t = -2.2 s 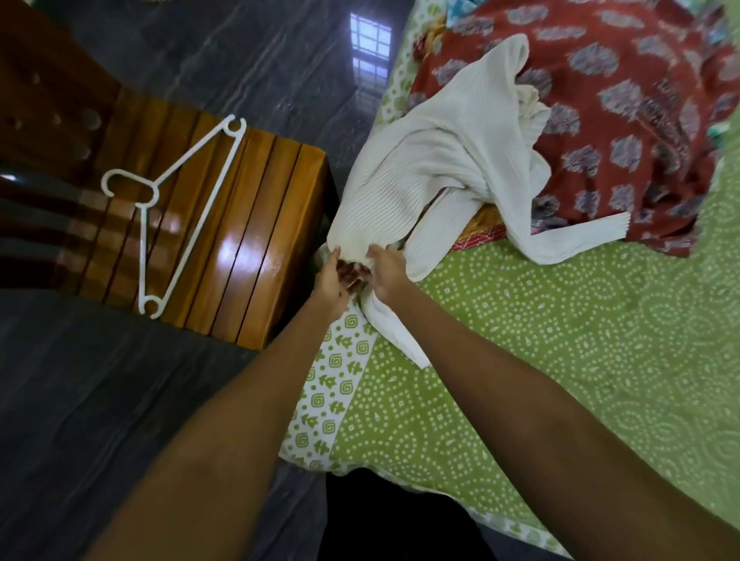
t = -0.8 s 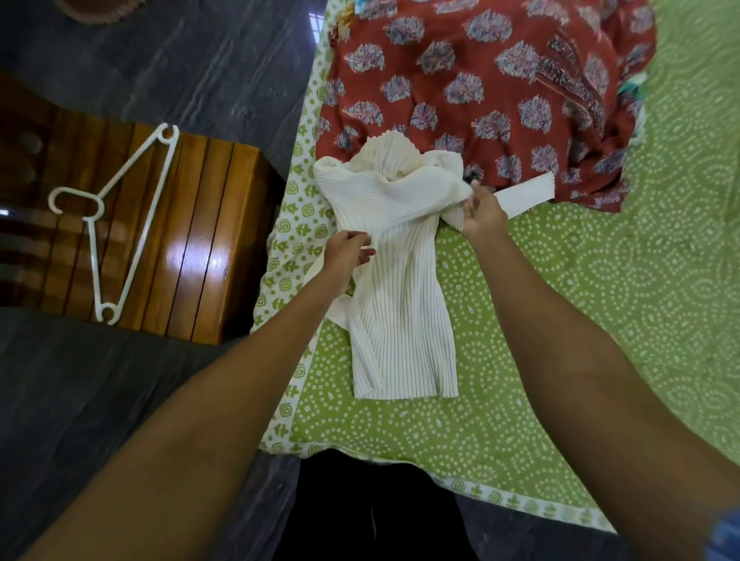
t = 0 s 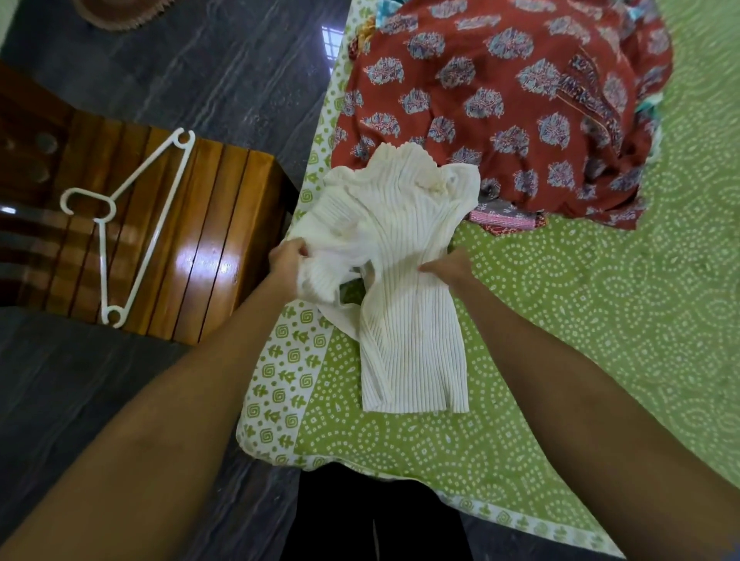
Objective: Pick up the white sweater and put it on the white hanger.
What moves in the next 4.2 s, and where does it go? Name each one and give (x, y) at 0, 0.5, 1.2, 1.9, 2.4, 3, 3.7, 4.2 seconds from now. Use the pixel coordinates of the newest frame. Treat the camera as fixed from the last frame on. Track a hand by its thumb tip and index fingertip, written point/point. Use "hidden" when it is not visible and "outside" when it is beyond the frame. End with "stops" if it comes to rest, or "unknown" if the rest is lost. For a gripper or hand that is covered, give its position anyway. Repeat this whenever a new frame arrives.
white ribbed sweater: (399, 266) (398, 258) (394, 249) (394, 249) (394, 249) (394, 249) (412, 263) (412, 269)
white plastic hanger: (129, 217) (129, 217) (129, 217) (165, 227) (319, 229) (462, 260) (525, 232) (519, 180)
left hand: (313, 248)/(314, 251) (303, 301)/(289, 290) (169, 290)/(169, 296) (110, 273)/(112, 266) (229, 244)/(240, 242) (396, 184)/(375, 159) (383, 170)/(380, 184) (392, 197)/(395, 170)
right hand: (419, 267)/(435, 260) (461, 287)/(472, 290) (239, 262)/(241, 246) (176, 260)/(163, 255) (296, 201)/(327, 185) (479, 234)/(472, 246) (563, 205)/(555, 216) (522, 137)/(527, 156)

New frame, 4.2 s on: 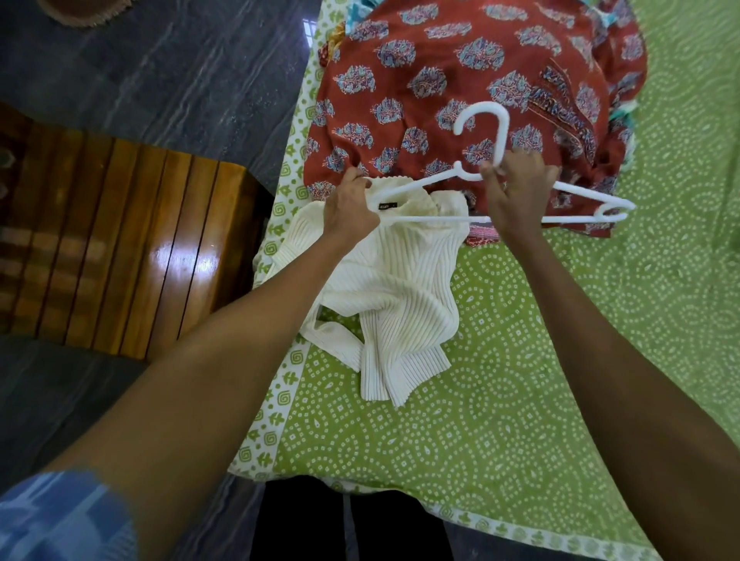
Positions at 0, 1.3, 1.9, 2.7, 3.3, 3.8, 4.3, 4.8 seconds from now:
white ribbed sweater: (387, 283) (371, 281) (389, 281) (371, 281) (377, 276) (392, 274) (375, 269) (370, 270)
white plastic hanger: (491, 194) (361, 205) (349, 204) (339, 183) (337, 187) (350, 202) (353, 189) (373, 190)
left hand: (364, 213)/(366, 184) (315, 196)/(326, 191) (411, 197)/(417, 177) (404, 156)/(416, 146) (403, 171)/(413, 165) (405, 196)/(408, 195) (313, 211)/(297, 193) (298, 231)/(301, 213)
right hand: (490, 157)/(497, 174) (413, 199)/(416, 192) (445, 194)/(441, 195) (390, 205)/(428, 195) (444, 196)/(436, 193) (433, 163)/(441, 166) (389, 173)/(377, 174) (369, 200)/(379, 204)

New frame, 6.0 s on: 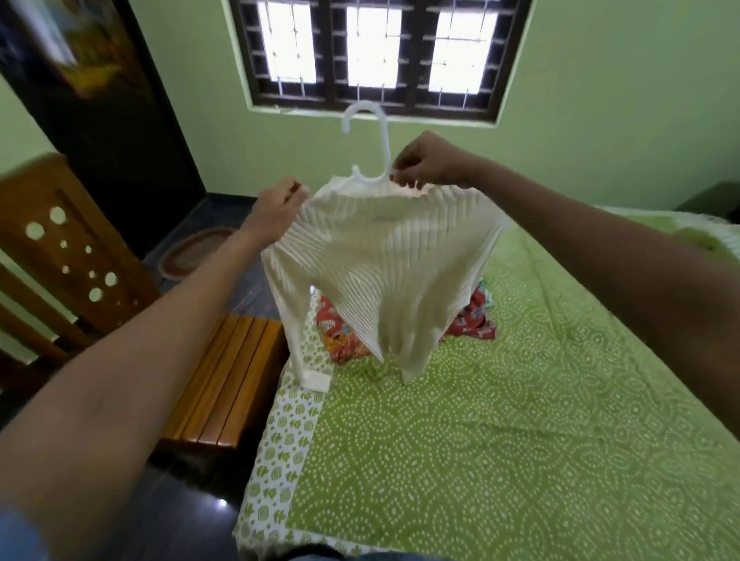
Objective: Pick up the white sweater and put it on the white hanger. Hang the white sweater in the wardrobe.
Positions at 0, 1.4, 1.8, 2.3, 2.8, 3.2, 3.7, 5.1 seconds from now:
white ribbed sweater: (382, 266) (479, 268) outside outside hidden hidden hidden hidden
white plastic hanger: (382, 191) (527, 174) outside outside hidden hidden hidden hidden
left hand: (305, 189)/(301, 200) (470, 159)/(470, 147) outside outside unknown
right hand: (401, 177)/(401, 180) (610, 231)/(629, 258) outside unknown

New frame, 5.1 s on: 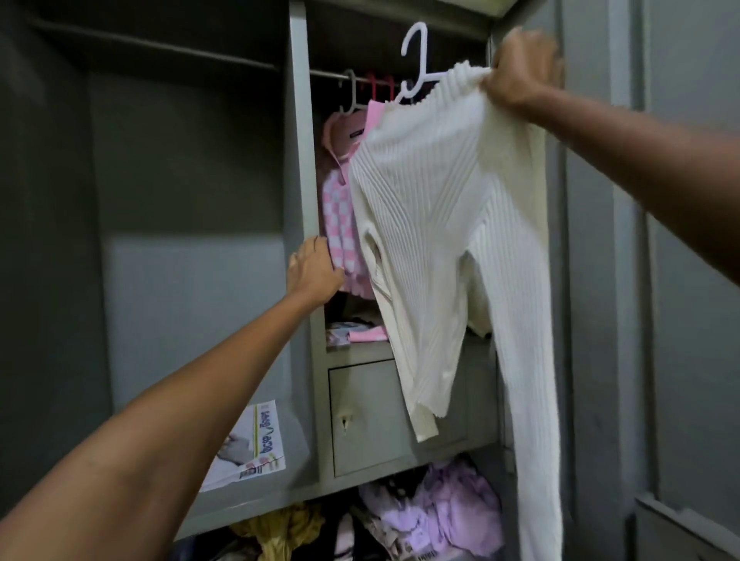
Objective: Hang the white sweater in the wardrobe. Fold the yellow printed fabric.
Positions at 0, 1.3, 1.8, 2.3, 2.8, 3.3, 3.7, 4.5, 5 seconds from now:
white ribbed sweater: (439, 220) (355, 199) (353, 205) (353, 209) (359, 215) (345, 268) (345, 268) hidden hidden
white plastic hanger: (422, 88) (334, 118) (329, 122) (329, 122) hidden hidden hidden hidden hidden
left hand: (338, 263)/(324, 239) (336, 169)/(318, 164) (363, 252)/(351, 259) (364, 283)/(352, 274) (366, 327)/(360, 331) (414, 363)/(421, 358) outside/(507, 555) outside unknown
right hand: (489, 71)/(499, 65) (371, 103)/(370, 97) (358, 215)/(368, 207) (363, 296)/(356, 298) (378, 316)/(383, 320) (430, 348)/(429, 354) (524, 552)/outside outside unknown

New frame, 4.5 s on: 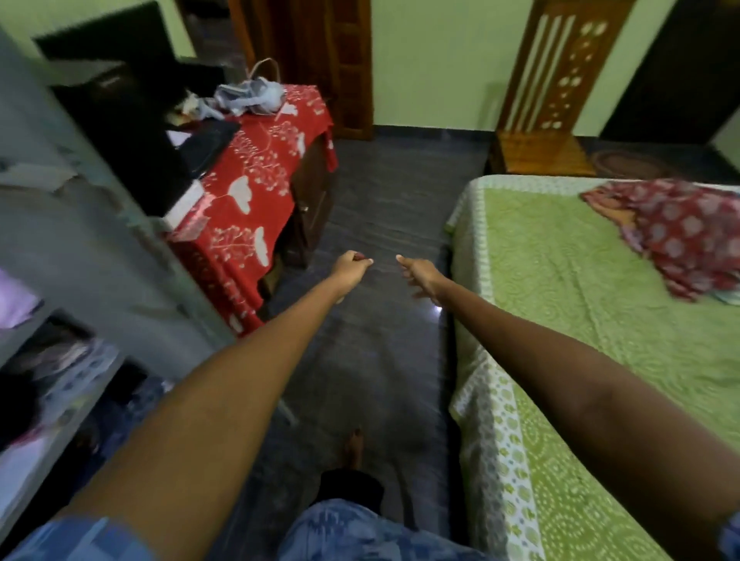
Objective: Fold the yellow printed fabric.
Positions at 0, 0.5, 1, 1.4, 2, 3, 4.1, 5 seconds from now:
yellow and red printed fabric: (613, 211) (613, 211) (613, 211) (613, 211) (613, 211) (654, 171) (737, 59) (643, 105)
left hand: (371, 262)/(366, 261) (481, 173)/(479, 174) (570, 144)/(564, 149) (609, 149)/(603, 152) (619, 199)/(617, 206) (652, 161)/(655, 161) (653, 130)/(642, 145) (614, 142)/(607, 146)
right hand: (394, 257)/(396, 276) (519, 185)/(520, 202) (606, 155)/(605, 170) (643, 154)/(639, 171) (644, 217)/(643, 215) (668, 162)/(666, 162) outside (724, 48)/(723, 54)

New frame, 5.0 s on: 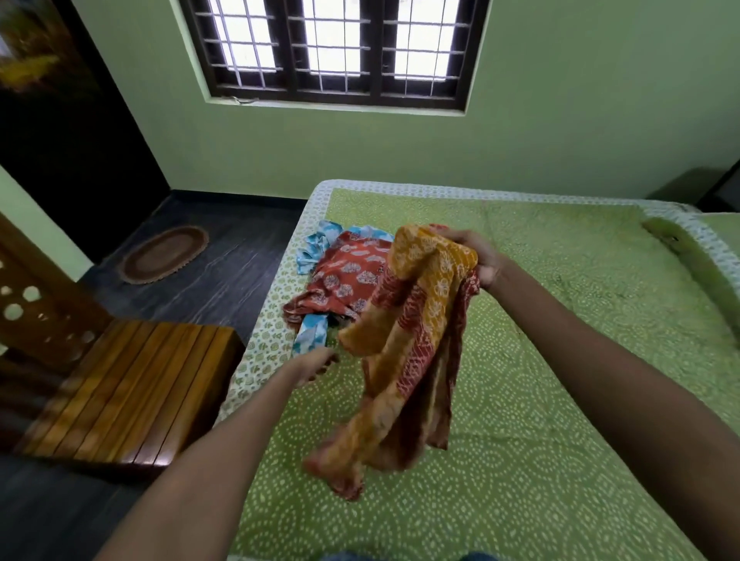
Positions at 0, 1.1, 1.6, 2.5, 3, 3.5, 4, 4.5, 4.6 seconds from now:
yellow and red printed fabric: (405, 347) (441, 288) (419, 245) (413, 286) (407, 274) (423, 298) (431, 286) (425, 282) (418, 276)
left hand: (334, 355)/(338, 368) (337, 251)/(352, 257) (282, 114)/(294, 117) (300, 178)/(304, 178) (266, 153)/(280, 151) (405, 155)/(429, 160) (438, 160)/(443, 168) (432, 151)/(441, 135) (422, 141)/(426, 128)
right hand: (426, 241)/(414, 240) (538, 154)/(526, 161) (588, 144)/(596, 137) (572, 190)/(574, 187) (534, 215)/(532, 215) (457, 167)/(446, 155) (451, 163)/(439, 151) (473, 206)/(463, 218) (474, 243)/(479, 246)

